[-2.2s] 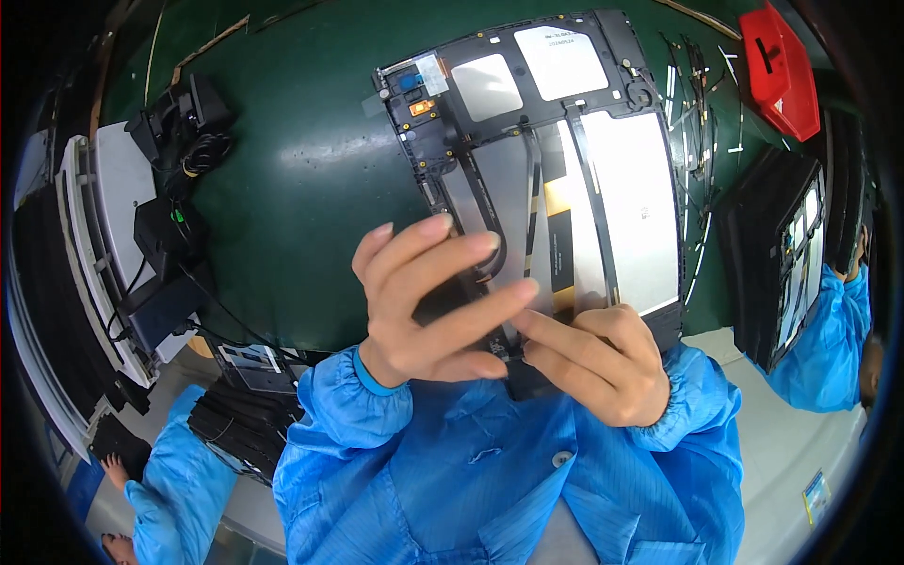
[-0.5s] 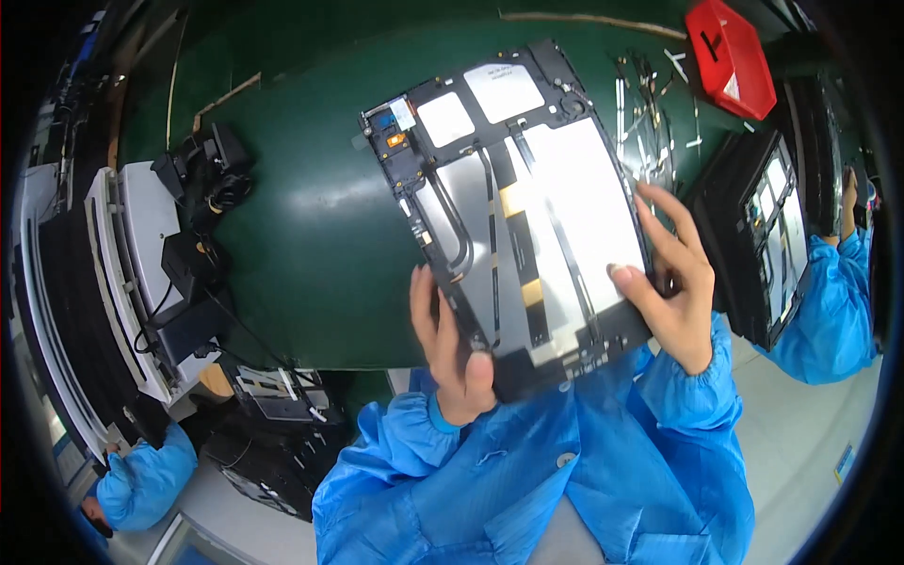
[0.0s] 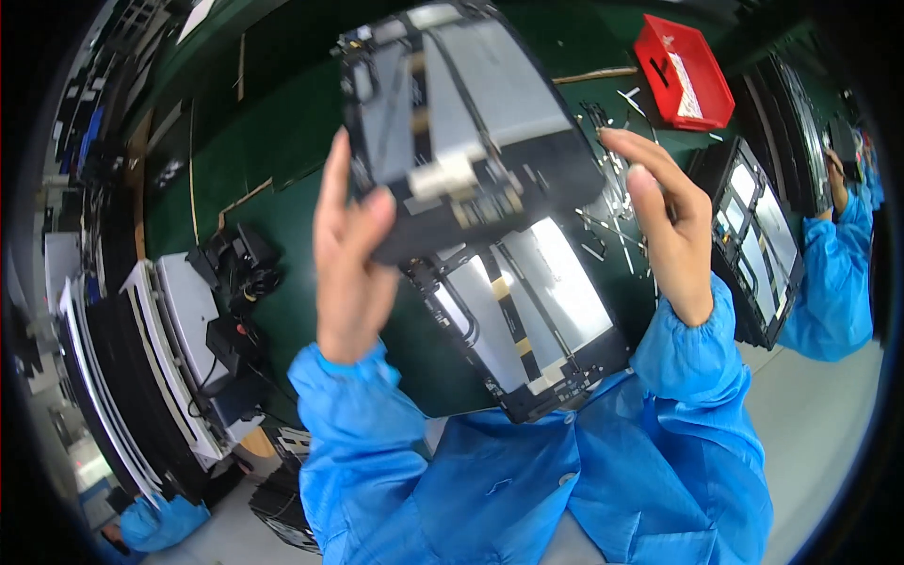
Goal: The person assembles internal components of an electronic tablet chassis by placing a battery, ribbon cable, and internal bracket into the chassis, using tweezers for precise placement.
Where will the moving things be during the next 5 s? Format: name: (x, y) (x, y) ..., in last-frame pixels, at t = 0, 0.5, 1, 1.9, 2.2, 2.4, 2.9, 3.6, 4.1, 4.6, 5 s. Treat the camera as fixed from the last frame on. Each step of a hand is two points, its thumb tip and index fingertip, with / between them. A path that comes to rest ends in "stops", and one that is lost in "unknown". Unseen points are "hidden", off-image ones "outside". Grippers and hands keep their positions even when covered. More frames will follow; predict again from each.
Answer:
tablet chassis: (455, 124) (444, 7) (504, 15) hidden hidden hidden hidden hidden hidden hidden hidden
thin black ribbon cable: hidden (616, 193) (614, 206) (534, 356) (522, 360) (536, 379) (567, 357) (535, 316) (515, 318) (494, 310) (488, 322)
black tweezers: hidden (621, 267) (625, 256) (620, 375) (622, 376) (617, 385) (603, 394) (538, 370) (533, 368) (521, 371) (513, 376)
left hand: (394, 195)/(351, 134) (396, 24)/(366, 18) (472, 241)/(471, 200) (563, 379)/(573, 356) (529, 364)/(551, 356) (554, 389)/(570, 387) (497, 413)/(500, 384) (453, 411)/(487, 410) (490, 384)/(477, 373) (485, 384)/(475, 373) (492, 379)/(477, 368)
right hand: (621, 179)/(605, 150) (617, 255)/(617, 234) (628, 251)/(627, 236) (582, 372)/(562, 361) (589, 371)/(568, 367) (587, 404)/(570, 409) (553, 430)/(557, 422) (514, 373)/(520, 367) (522, 371)/(521, 361) (518, 376)/(516, 368) (515, 378)/(514, 369)

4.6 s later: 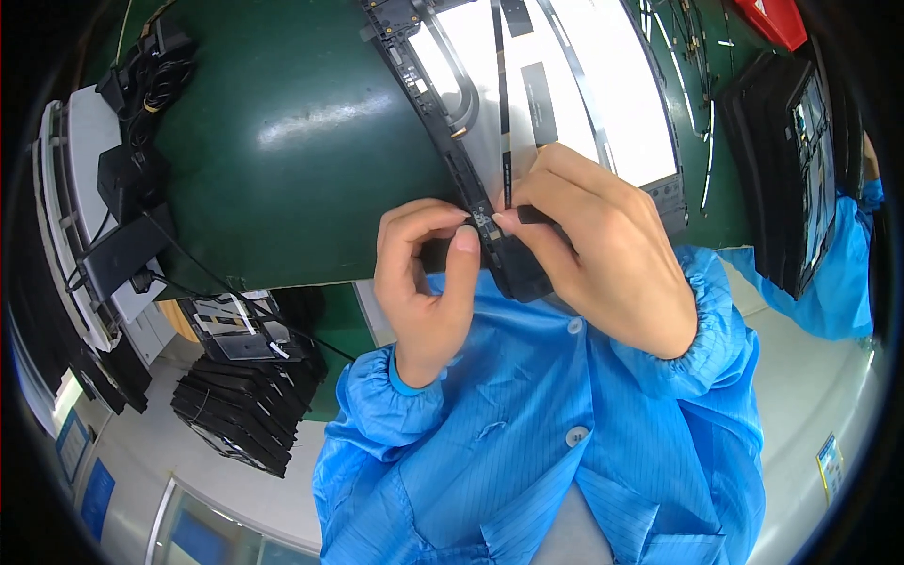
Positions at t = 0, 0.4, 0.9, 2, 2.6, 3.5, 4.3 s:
thin black ribbon cable: (503, 113) (489, 129) (474, 268) (396, 259) (477, 133) (508, 130) (506, 113)
left hand: (466, 233)/(454, 212) (478, 226)/(458, 203) (459, 251)/(442, 220) (451, 216)/(423, 188) (480, 176)/(480, 159) (503, 127)/(506, 120) (503, 126)/(484, 100)
right hand: (525, 223)/(528, 208) (521, 225)/(524, 208) (500, 244)/(516, 225) unknown

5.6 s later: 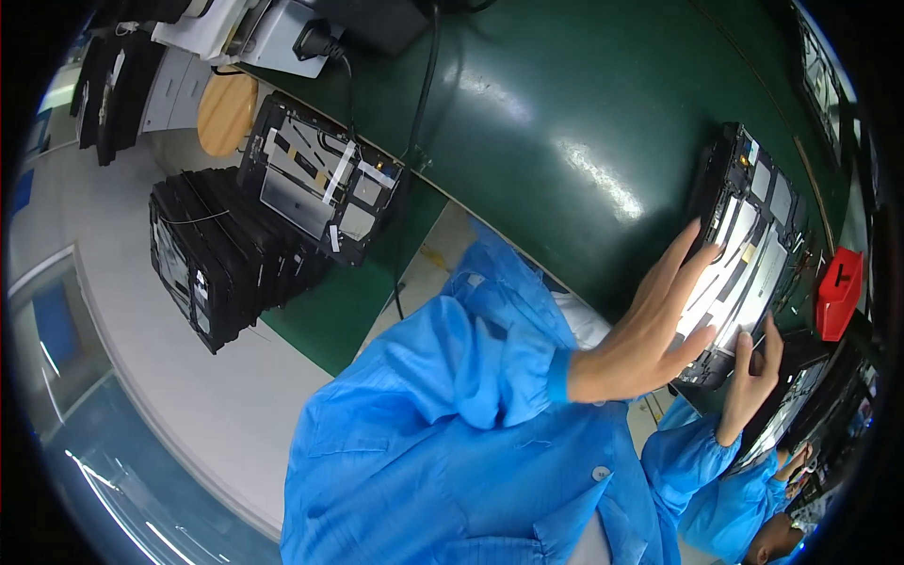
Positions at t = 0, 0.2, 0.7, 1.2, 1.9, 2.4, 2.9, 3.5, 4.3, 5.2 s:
tablet chassis: (737, 257) (743, 263) (849, 160) (802, 104) hidden hidden hidden hidden hidden hidden
thin black ribbon cable: hidden hidden hidden hidden (777, 285) (790, 311) (720, 330) (712, 284) (704, 275) (683, 259)
black tweezers: hidden hidden hidden hidden (760, 303) (770, 366) (696, 410) (677, 340) (659, 324) (655, 325)
left hand: (708, 336)/(712, 249) (691, 343)/(690, 257) (667, 212)/(664, 162) (659, 222)/(666, 195) (662, 214)/(675, 183) (668, 321)/(676, 299) (653, 380)/(641, 401) (607, 379)/(629, 314) (625, 310)/(635, 290) (624, 309)/(634, 290)
right hand: (747, 336)/(768, 315) (739, 345)/(750, 323) unknown

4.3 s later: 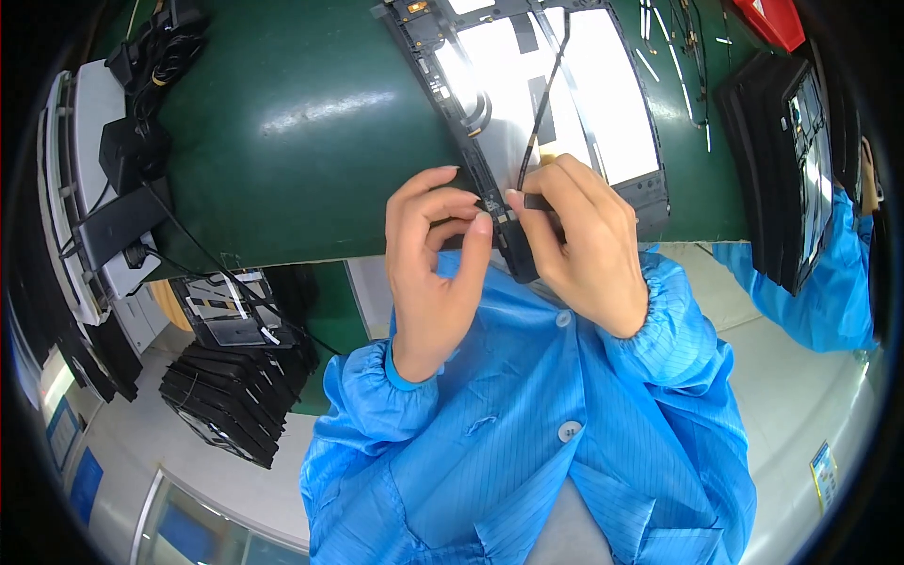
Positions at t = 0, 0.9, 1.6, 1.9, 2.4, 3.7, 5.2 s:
thin black ribbon cable: (544, 106) (502, 113) (453, 292) (499, 259) (480, 263) (461, 172) (511, 135)
black tweezers: (537, 202) (534, 206) (532, 228) (524, 228) hidden hidden hidden
left hand: (482, 221)/(469, 196) (483, 220)/(471, 195) (478, 219)/(470, 201) (490, 276)/(478, 251) (471, 231)/(456, 202) (496, 165)/(496, 153) (505, 125)/(508, 114)
right hand: (528, 205)/(533, 196) (536, 210)/(531, 194) (505, 236)/(501, 220) (515, 227)/(521, 212) (529, 244)/(506, 218) (546, 230)/(535, 203) (552, 244)/(531, 208)

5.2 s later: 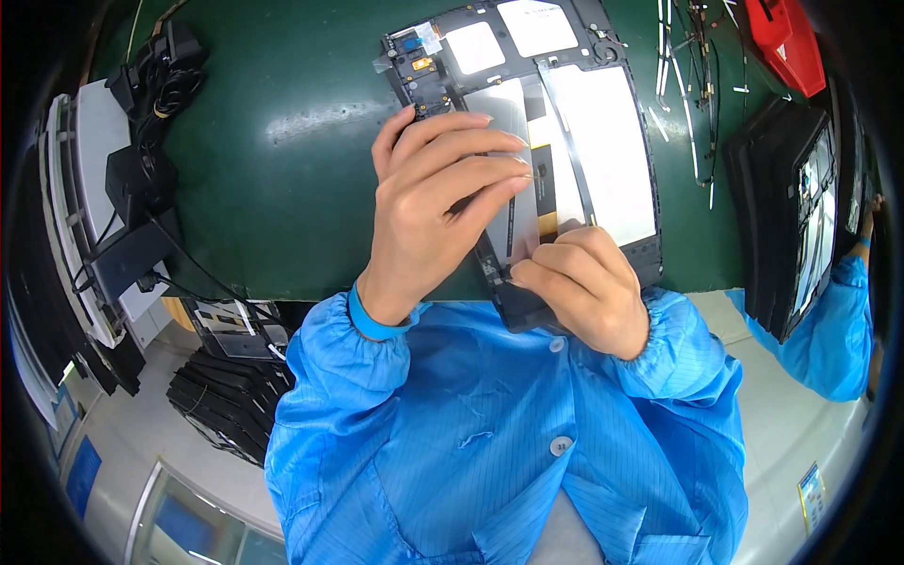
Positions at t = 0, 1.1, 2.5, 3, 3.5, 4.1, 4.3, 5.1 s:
tablet chassis: (534, 153) (534, 153) (526, 155) outside hidden hidden hidden hidden
stack of tablet chassis: (791, 215) (791, 215) (791, 215) (791, 215) (791, 215) (791, 215) (730, 184) (714, 240)
thin black ribbon cable: (514, 191) (513, 166) (496, 181) outside hidden hidden hidden hidden
black tweezers: hidden hidden hidden (742, 8) (831, 206) (831, 350) hidden hidden
left hand: (508, 182)/(512, 171) (507, 181)/(503, 136) (495, 276)/(428, 199) (417, 204)/(370, 147) (417, 195)/(415, 169) (581, 224)/(592, 202) (659, 264)/(673, 238) (719, 310)/(700, 234)
right hand: (546, 296)/(528, 264) (540, 288)/(525, 261) (619, 242)/(649, 176) outside unknown

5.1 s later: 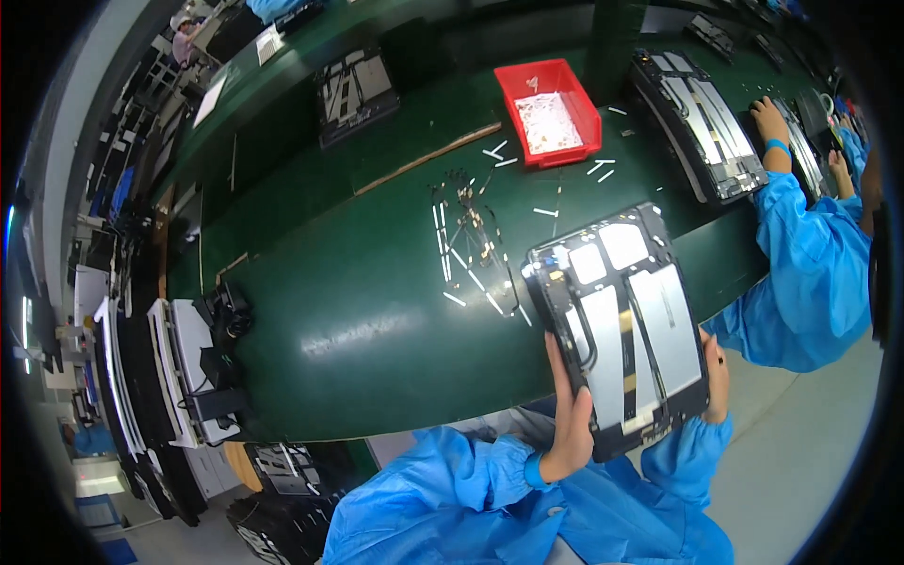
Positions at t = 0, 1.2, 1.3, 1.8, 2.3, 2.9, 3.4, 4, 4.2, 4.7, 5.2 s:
stack of tablet chassis: (621, 328) (410, 340) (408, 339) (391, 337) stops
thin black ribbon cable: hidden (562, 219) (562, 219) (431, 333) (431, 416) (418, 386) (410, 373) (386, 375) (379, 350) (354, 355) (359, 418)
black tweezers: hidden (540, 281) (543, 277) (428, 454) (425, 436) (426, 403) (399, 415) (398, 409) (392, 412) (386, 410) (382, 414)
left hand: (586, 390)/(555, 341) (344, 399)/(351, 367) (345, 397)/(347, 364) (423, 433)/(404, 420) (410, 449)/(403, 437) (357, 469)/(381, 426) (374, 423)/(372, 414) (385, 420)/(372, 407) (384, 420)/(372, 408) (386, 422)/(372, 413) (383, 418)/(370, 406)
right hand: (713, 337)/(684, 325) (536, 285)/(553, 285) (539, 285)/(554, 285) (409, 420)/(413, 424) (393, 440)/(392, 428) (402, 394)/(399, 387) (399, 415)/(393, 406) (399, 415)/(393, 402) (397, 418)/(390, 406) (395, 415)/(386, 402) (386, 430)/(377, 416)

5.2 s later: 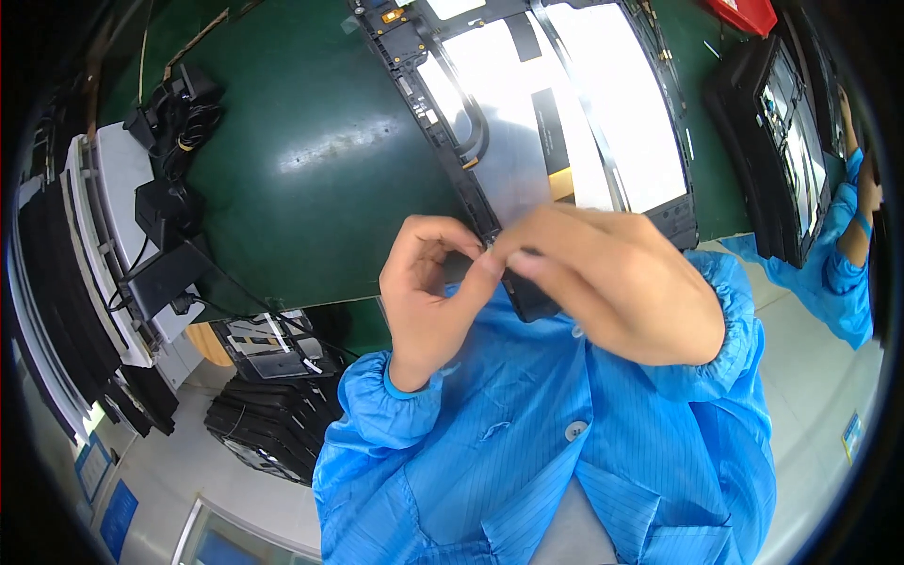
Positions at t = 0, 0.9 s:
thin black ribbon cable: (487, 261) (552, 346)
black tweezers: (528, 253) (568, 345)
left hand: (491, 257)/(468, 236) (494, 277)/(442, 229)
right hand: (532, 282)/(522, 257) (573, 303)/(559, 290)

